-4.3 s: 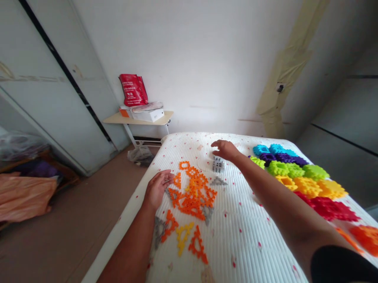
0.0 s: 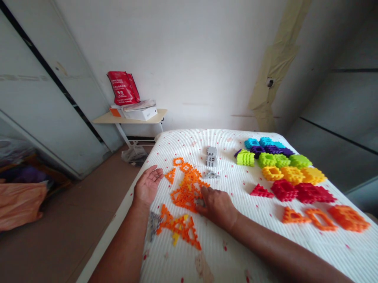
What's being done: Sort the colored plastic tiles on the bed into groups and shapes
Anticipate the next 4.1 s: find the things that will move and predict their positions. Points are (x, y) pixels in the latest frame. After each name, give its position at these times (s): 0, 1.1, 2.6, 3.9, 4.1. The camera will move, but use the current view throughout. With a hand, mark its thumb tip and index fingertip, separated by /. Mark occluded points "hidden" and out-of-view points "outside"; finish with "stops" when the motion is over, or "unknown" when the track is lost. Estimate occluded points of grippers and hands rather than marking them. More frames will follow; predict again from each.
gray triangle tile: (200, 204) (205, 204) (211, 173) stops
yellow triangle tile: (189, 187) (189, 187) (189, 187) (187, 182) (197, 190)
right hand: (200, 205)/(204, 196) (213, 208)/(209, 200) (216, 177)/(211, 168) (194, 181)/(190, 182) (204, 186)/(201, 186)

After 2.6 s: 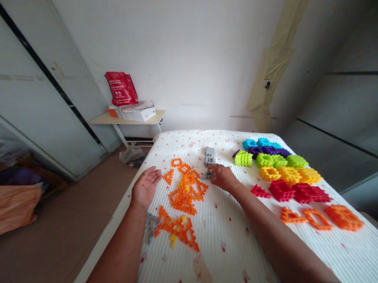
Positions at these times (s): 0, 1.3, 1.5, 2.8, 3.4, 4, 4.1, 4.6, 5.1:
yellow triangle tile: (187, 189) (185, 183) (195, 191) (225, 229) (224, 223) (248, 171) (246, 170) (248, 173) (247, 174)
left hand: (150, 172)/(154, 169) (149, 171)/(154, 169) (150, 172)/(154, 169) (163, 208)/(160, 209) (222, 239)/(217, 244) (241, 175)/(239, 179) (241, 175)/(238, 178) (244, 178)/(241, 178) (189, 209)/(194, 213)
right hand: (215, 178)/(209, 169) (192, 182)/(189, 183) (202, 187)/(199, 187) (243, 230)/(237, 233) (264, 246)/(268, 252) (265, 248)/(269, 252) (265, 248)/(269, 252) (265, 246)/(269, 251) (267, 243)/(270, 254)

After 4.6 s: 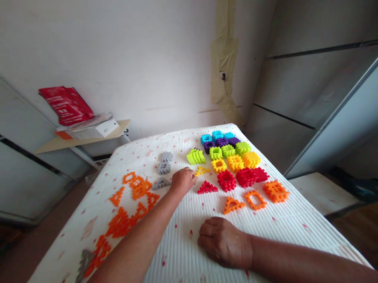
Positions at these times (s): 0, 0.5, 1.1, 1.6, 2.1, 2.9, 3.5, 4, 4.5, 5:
yellow triangle tile: (109, 271) (109, 271) (111, 266) (96, 257) (154, 201) (200, 171) stops
left hand: (195, 178)/(194, 178) (116, 239)/(124, 239) (99, 280)/outside (77, 281)/(84, 280) (139, 215)/(144, 214) (192, 176)/(194, 178) (193, 177)/(195, 178) (191, 176)/(194, 175) (191, 177)/(195, 175) (168, 190)/(176, 186)

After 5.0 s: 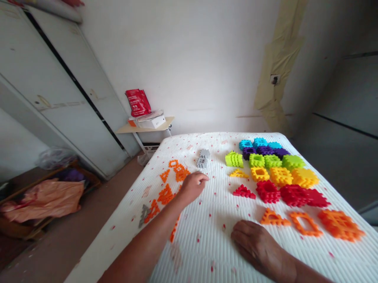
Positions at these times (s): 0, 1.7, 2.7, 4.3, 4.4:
orange square grid tile: (182, 175) (185, 177) (231, 231) (343, 224) (343, 224)
left hand: (207, 182)/(214, 180) (184, 184)/(181, 178) (195, 218)/(197, 213) (193, 217)/(196, 215) (193, 217)/(197, 217)
right hand: (235, 239)/(238, 250) (235, 243)/(240, 246) (234, 242)/(230, 222) (355, 231)/(337, 213) (359, 227)/(344, 208)

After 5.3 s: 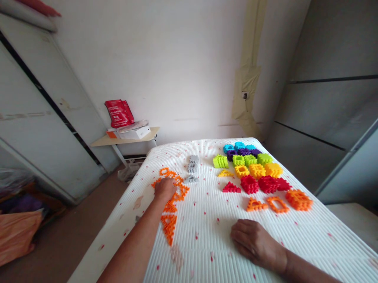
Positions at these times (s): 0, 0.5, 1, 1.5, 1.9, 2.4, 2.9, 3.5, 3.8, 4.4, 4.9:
orange square grid tile: (177, 181) (167, 180) (203, 199) (217, 208) (218, 211) (300, 193) (299, 194) (299, 196) (302, 198) stops
left hand: (174, 187)/(175, 184) (168, 181)/(170, 181) (198, 202)/(199, 205) (213, 215)/(212, 217) (217, 219)/(215, 223) (217, 218)/(218, 217) (217, 217)/(219, 218) (212, 216)/(214, 216) (178, 184)/(181, 183) (171, 179)/(171, 178) (171, 174)/(172, 177)
right hand: (235, 241)/(238, 249) (235, 239)/(238, 248) (235, 226)/(228, 218) (212, 218)/(212, 196) (213, 221)/(211, 200) (294, 201)/(282, 185) (309, 203)/(286, 186) (305, 201)/(283, 186) (271, 219)/(260, 214) (239, 247)/(244, 256) (238, 246)/(243, 254)

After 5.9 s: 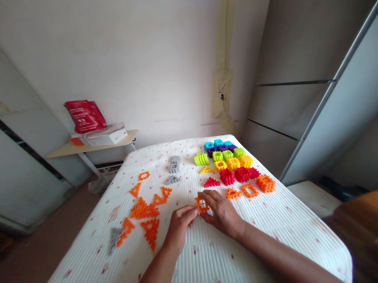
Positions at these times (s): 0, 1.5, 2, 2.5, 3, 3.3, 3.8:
orange square grid tile: (202, 204) (265, 180) stops
orange square frame tile: (144, 175) (144, 175) (144, 175) (144, 175) (154, 170) (185, 196) (199, 211)
left hand: (197, 209)/(200, 214) (198, 210)/(200, 210) (177, 199)/(182, 197) (144, 180)/(145, 178) (154, 176)/(153, 177) (181, 198)/(178, 195) (195, 209)/(191, 213)
right hand: (203, 212)/(197, 196) (274, 184)/(259, 173) (223, 215)/(221, 219) (213, 223)/(215, 230) (214, 225)/(215, 229) (217, 213)/(214, 216) (206, 221)/(204, 204)

